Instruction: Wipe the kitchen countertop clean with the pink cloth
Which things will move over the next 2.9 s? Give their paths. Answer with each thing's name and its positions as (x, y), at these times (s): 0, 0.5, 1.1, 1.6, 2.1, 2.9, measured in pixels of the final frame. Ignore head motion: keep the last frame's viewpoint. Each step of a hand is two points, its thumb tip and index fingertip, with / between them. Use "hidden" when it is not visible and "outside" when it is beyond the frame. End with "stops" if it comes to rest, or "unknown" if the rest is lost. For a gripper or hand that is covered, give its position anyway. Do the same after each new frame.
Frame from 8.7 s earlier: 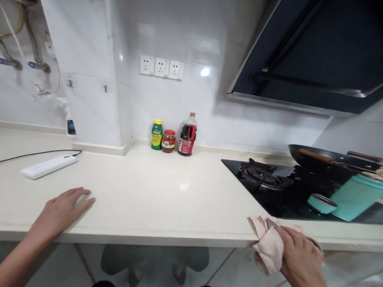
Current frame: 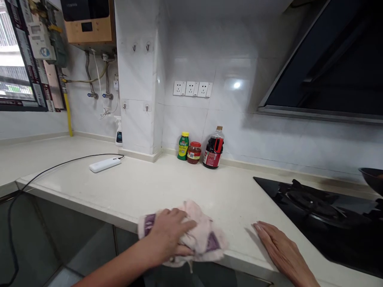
pink cloth with purple stripe: (187, 233) (119, 206) (222, 240) (171, 220) (248, 243) (253, 249)
left hand: (192, 259)/(195, 225) (130, 199)/(128, 192) (245, 250)/(237, 224) (180, 180)/(180, 178) (190, 183)/(192, 183) (187, 184)/(187, 186)
right hand: (260, 234)/(252, 227) (256, 231)/(252, 228) (258, 235)/(253, 225) (162, 227)/(170, 208) (258, 246)/(255, 235) (251, 257)/(253, 242)

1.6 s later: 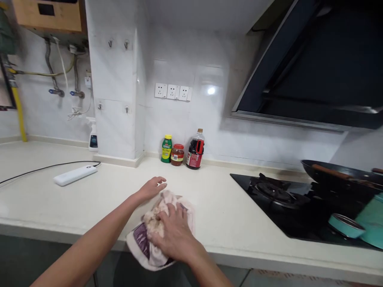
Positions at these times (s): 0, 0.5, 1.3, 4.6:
pink cloth with purple stripe: (159, 230) (232, 239) (237, 244) (266, 250)
left hand: (166, 185)/(166, 183) (177, 188)/(178, 187) (174, 188)/(173, 191) (177, 194)/(177, 197)
right hand: (150, 239)/(157, 217) (240, 240)/(237, 230) (236, 251)/(236, 237) (278, 230)/(271, 228)

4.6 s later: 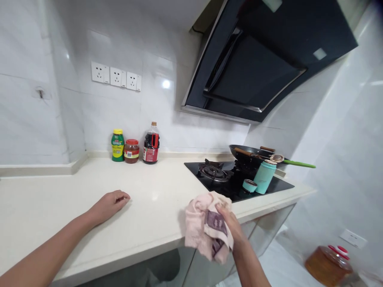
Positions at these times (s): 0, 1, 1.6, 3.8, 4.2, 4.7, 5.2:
pink cloth with purple stripe: (208, 225) (218, 216) (253, 209) hidden (219, 211) (201, 193) (168, 170)
left hand: (129, 198)/(130, 202) (128, 199)/(128, 202) (130, 200)/(130, 202) (127, 204)/(130, 206) (129, 207)/(131, 209) (135, 219)/(139, 219) (137, 220)/(131, 223)
right hand: (215, 206)/(211, 205) (219, 212)/(218, 208) (251, 201)/(252, 199) unknown

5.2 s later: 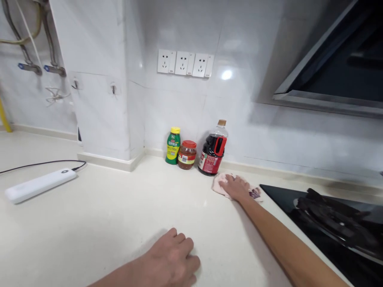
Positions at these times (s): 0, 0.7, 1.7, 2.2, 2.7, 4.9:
pink cloth with purple stripe: (233, 187) (250, 207) outside (177, 243) outside (211, 192)
left hand: (194, 275)/(186, 275) (183, 262)/(185, 260) (156, 275)/(168, 258) (94, 263)/(102, 241) (97, 264)/(103, 240) unknown
right hand: (222, 182)/(228, 177) (238, 204)/(240, 194) outside/(324, 272) (160, 255)/(169, 219) outside/(215, 257) (204, 189)/(207, 181)

